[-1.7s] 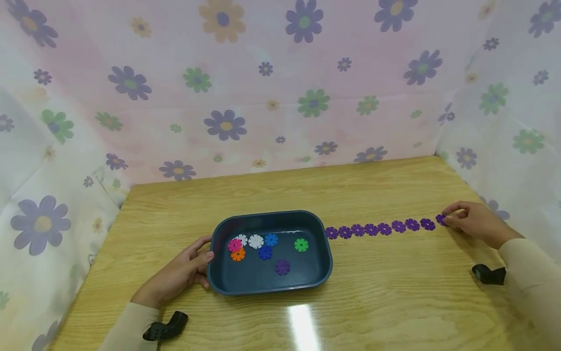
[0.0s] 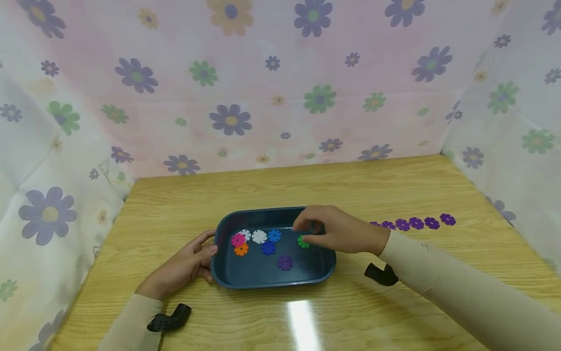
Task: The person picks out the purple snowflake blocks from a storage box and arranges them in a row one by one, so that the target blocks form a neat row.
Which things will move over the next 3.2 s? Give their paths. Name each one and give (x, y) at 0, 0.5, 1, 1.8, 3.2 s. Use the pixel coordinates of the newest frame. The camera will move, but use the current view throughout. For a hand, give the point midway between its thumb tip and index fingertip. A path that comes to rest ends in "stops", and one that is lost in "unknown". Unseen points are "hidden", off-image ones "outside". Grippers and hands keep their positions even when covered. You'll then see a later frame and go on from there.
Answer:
purple snowflake block: (286, 263) (286, 263) (285, 263) (296, 232) (463, 213)
right hand: (304, 239) (287, 259) (287, 265) (303, 233) (472, 212)

